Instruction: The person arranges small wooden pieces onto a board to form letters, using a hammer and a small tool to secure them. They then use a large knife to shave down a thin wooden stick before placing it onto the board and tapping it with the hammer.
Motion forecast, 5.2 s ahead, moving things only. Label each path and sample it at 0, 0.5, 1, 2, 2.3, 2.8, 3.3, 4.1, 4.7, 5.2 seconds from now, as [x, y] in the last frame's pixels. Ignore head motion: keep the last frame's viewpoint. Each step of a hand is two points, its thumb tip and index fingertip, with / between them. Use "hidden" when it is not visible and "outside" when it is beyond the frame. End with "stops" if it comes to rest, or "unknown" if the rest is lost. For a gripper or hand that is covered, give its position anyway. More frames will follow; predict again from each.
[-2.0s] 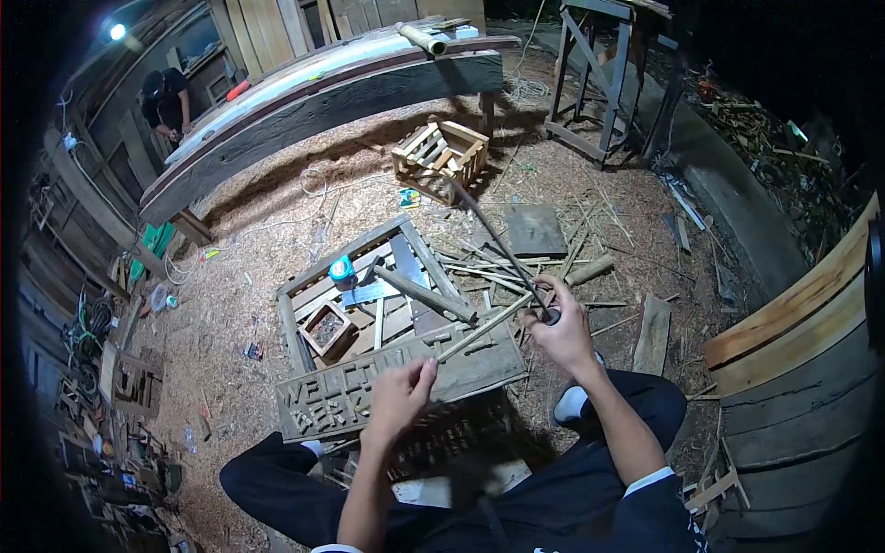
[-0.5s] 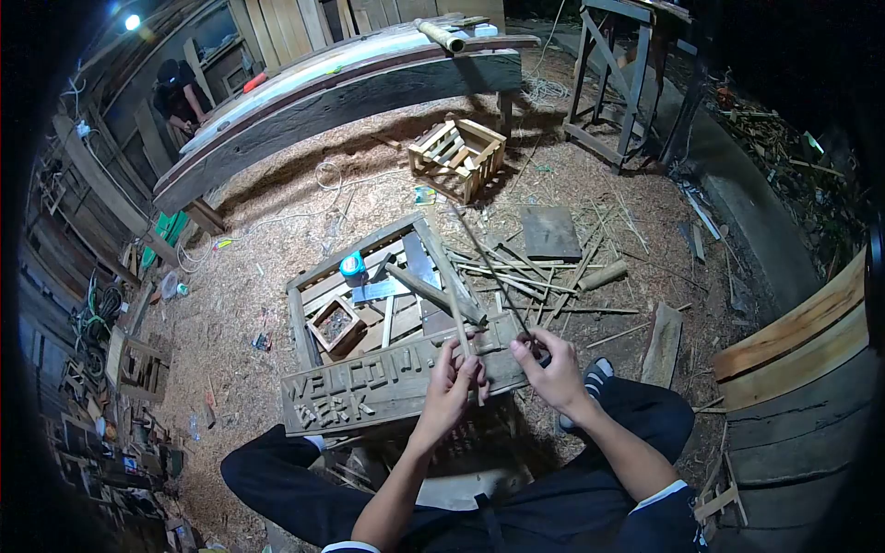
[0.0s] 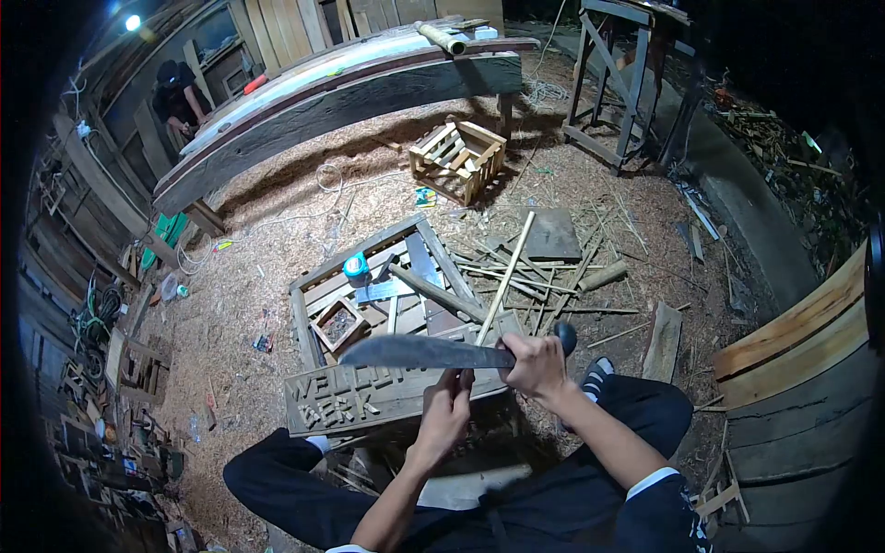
large machete with black handle: [456, 355] [463, 340] [459, 353] [460, 368] [513, 281] [457, 367] [455, 368] [457, 378] [458, 372] [474, 335]
thin bamboo stick: [495, 304] [489, 315] [501, 311] [492, 314] [472, 353] [499, 312] [494, 327] [487, 337] [488, 321] [470, 333]
left hand: [465, 370]/[465, 364] [458, 384]/[458, 383] [471, 384]/[474, 391] [468, 388]/[472, 394] [453, 407]/[455, 424] [479, 385]/[484, 398] [463, 394]/[462, 418] [455, 408]/[455, 418] [462, 395]/[469, 404] [452, 402]/[454, 424]
right hand: [500, 346]/[505, 346] [503, 338]/[512, 344] [505, 353]/[510, 348] [479, 380]/[514, 362] [532, 310]/[558, 325] [478, 378]/[510, 368] [475, 380]/[509, 373] [475, 388]/[516, 372] [476, 381]/[520, 363] [486, 362]/[522, 356]

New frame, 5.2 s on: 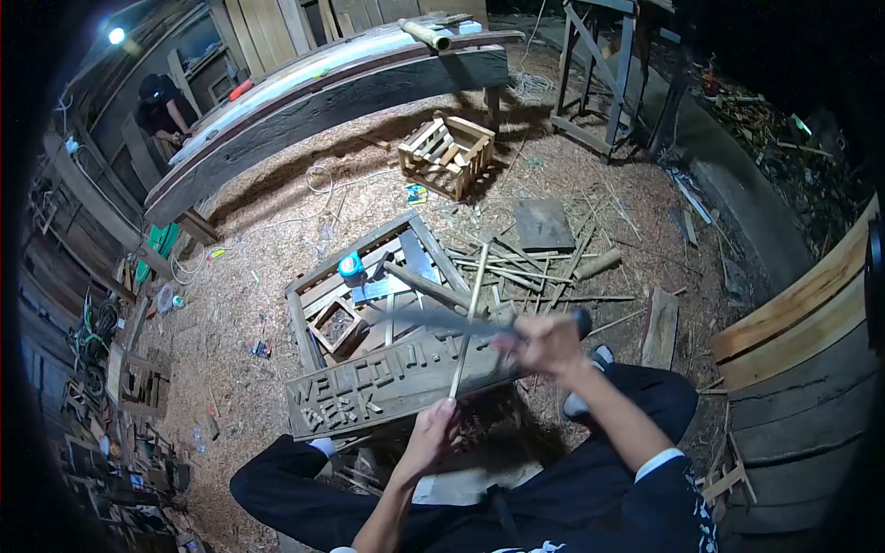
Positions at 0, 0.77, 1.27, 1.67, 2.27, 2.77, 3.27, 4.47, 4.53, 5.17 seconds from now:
large machete with black handle: [473, 328] [484, 297] [468, 330] [451, 373] [458, 359] [467, 335] [509, 271] [454, 361] [453, 366] [451, 349]
thin bamboo stick: [469, 326] [474, 328] [486, 308] [492, 320] [498, 313] [485, 315] [467, 351] [474, 314] [475, 316] [458, 318]
left hand: [455, 397]/[457, 418] [454, 397]/[464, 408] [466, 380]/[463, 383] [461, 385]/[457, 390] [463, 383]/[459, 386] [460, 385]/[457, 393] [436, 417]/[438, 420] [454, 383]/[454, 377] [451, 385]/[452, 381] [445, 380]/[447, 372]
right hand: [487, 354]/[522, 346] [503, 318]/[534, 324] [479, 347]/[519, 347] [472, 374]/[510, 365] [479, 362]/[514, 357] [481, 349]/[521, 344] [509, 306]/[542, 317] [467, 372]/[509, 350] [466, 375]/[505, 353] [469, 360]/[512, 349]

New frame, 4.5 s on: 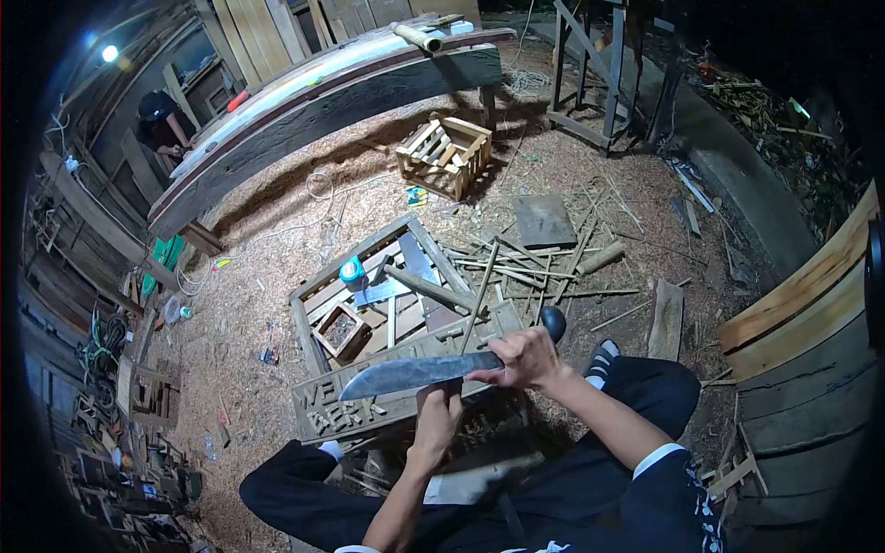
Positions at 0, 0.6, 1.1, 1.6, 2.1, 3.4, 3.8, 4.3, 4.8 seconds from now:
large machete with black handle: [452, 366] [449, 349] [478, 325] [463, 323] [463, 329] [452, 368] [543, 235] [456, 308] [505, 277]
thin bamboo stick: [474, 315] [455, 318] [434, 342] [444, 343] [435, 349] [471, 333] [422, 375] [456, 358] [401, 324]
left hand: [452, 385]/[454, 381] [445, 380]/[448, 372] [420, 393]/[418, 399] [427, 397]/[429, 393] [433, 389]/[441, 386] [459, 383]/[462, 386] [413, 424]/[424, 435] [426, 378]/[426, 373] [431, 329]/[424, 320]
right hand: [465, 375]/[505, 351] [467, 359]/[510, 347] [493, 336]/[534, 327] [485, 324]/[524, 317] [483, 347]/[523, 342] [466, 378]/[511, 357] [555, 254]/[573, 279] [484, 337]/[497, 317] [505, 324]/[502, 337]

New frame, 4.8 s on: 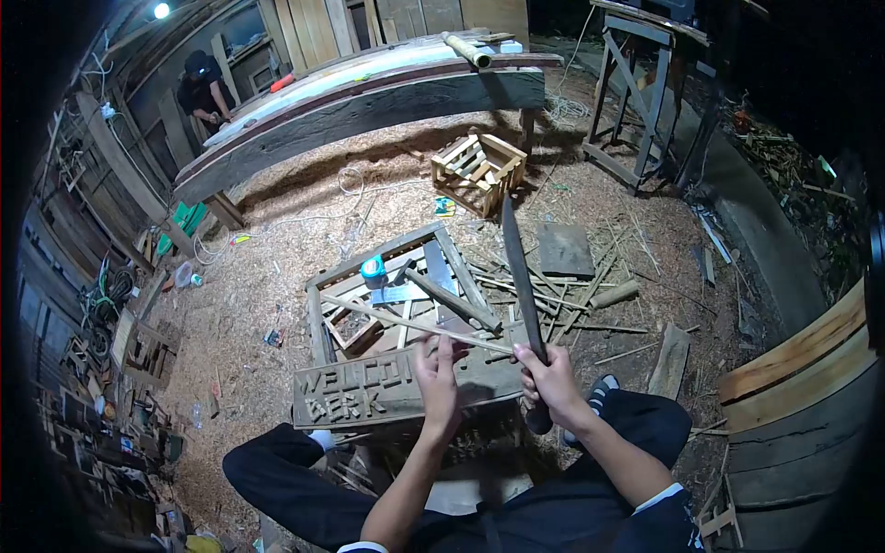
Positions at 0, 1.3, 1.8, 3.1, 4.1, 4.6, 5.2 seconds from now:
large machete with black handle: [526, 297] [439, 369] [454, 358] [515, 289] [451, 369] [477, 348] [482, 328]
thin bamboo stick: [418, 326] [464, 321] [470, 335] [445, 329] [478, 344] [482, 339] [460, 346]
left hand: [447, 336]/[440, 327] [448, 382]/[458, 386] [441, 394]/[446, 417] [433, 391]/[436, 405] [455, 399]/[454, 402] [457, 397]/[457, 401] [439, 402]/[439, 417]
right hand: [518, 342]/[513, 354] [453, 387]/[498, 377] [466, 376]/[506, 369] [532, 320]/[554, 333] [464, 384]/[508, 377] [486, 363]/[526, 362] [499, 348]/[539, 357]

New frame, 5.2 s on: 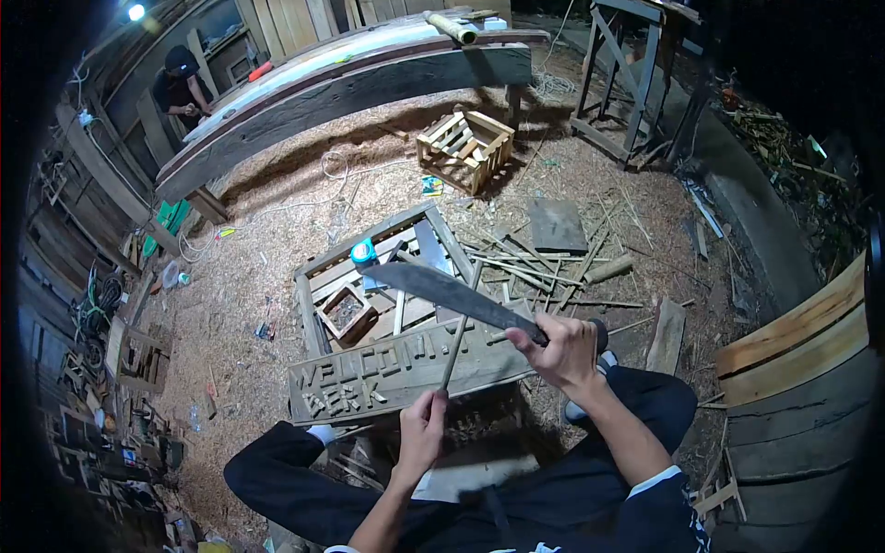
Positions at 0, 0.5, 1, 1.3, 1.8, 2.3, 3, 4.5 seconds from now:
large machete with black handle: [484, 310] [500, 290] [458, 357] [460, 356] [474, 312] [447, 371] [439, 262] [389, 293]
thin bamboo stick: [460, 329] [467, 347] [483, 311] [485, 307] [476, 313] [481, 311] [388, 328] [410, 394]
left hand: [442, 389]/[443, 405] [457, 387]/[459, 405] [460, 381]/[459, 387] [463, 377]/[461, 379] [454, 377]/[464, 385] [459, 381]/[459, 385] [382, 393]/[393, 400] [366, 386]/[361, 371]
right hand: [504, 330]/[544, 337] [507, 313]/[542, 326] [473, 372]/[513, 367] [474, 370]/[521, 356] [494, 335]/[531, 340] [472, 378]/[514, 370] [443, 274]/[471, 257] [435, 404]/[407, 383]

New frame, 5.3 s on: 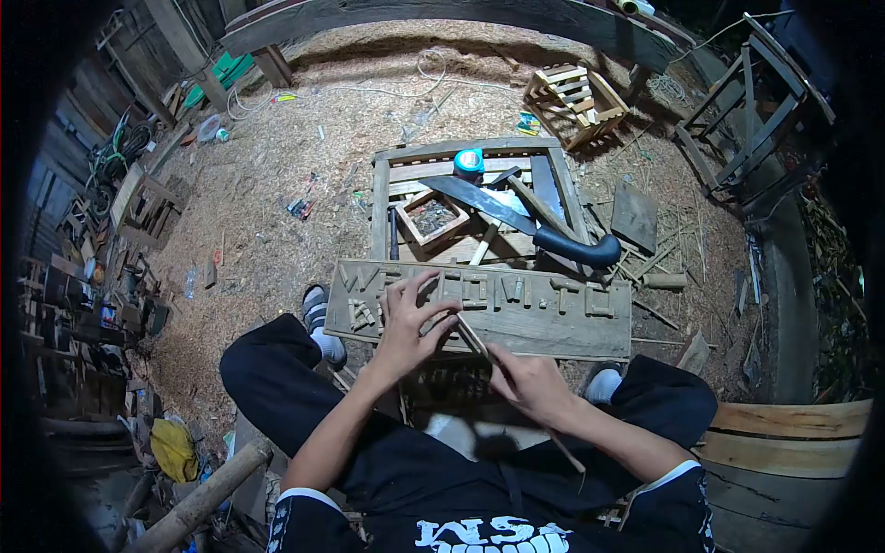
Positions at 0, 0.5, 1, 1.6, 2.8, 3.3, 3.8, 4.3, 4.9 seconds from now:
large machete with black handle: [517, 221] [517, 221] [517, 221] [524, 223] [502, 272] [500, 283] [501, 290] [606, 209] [505, 309]
thin bamboo stick: [509, 384] [499, 357] [492, 333] [463, 325] [503, 270] [509, 272] [528, 275] [442, 302] [514, 279]
left hand: [452, 316]/[454, 302] [460, 316]/[452, 282] [468, 300]/[476, 284] [474, 285]/[483, 272] [497, 290]/[491, 315] [496, 306]/[491, 309] [515, 315]/[509, 325] [440, 337]/[446, 338] [500, 331]/[503, 326]
right hand: [493, 371]/[487, 336] [497, 365]/[488, 332] [486, 332]/[485, 297] [536, 242]/[543, 217] [532, 302]/[551, 288] [539, 311]/[551, 298] [560, 283]/[560, 284] [634, 250]/[635, 243] [554, 322]/[559, 310]

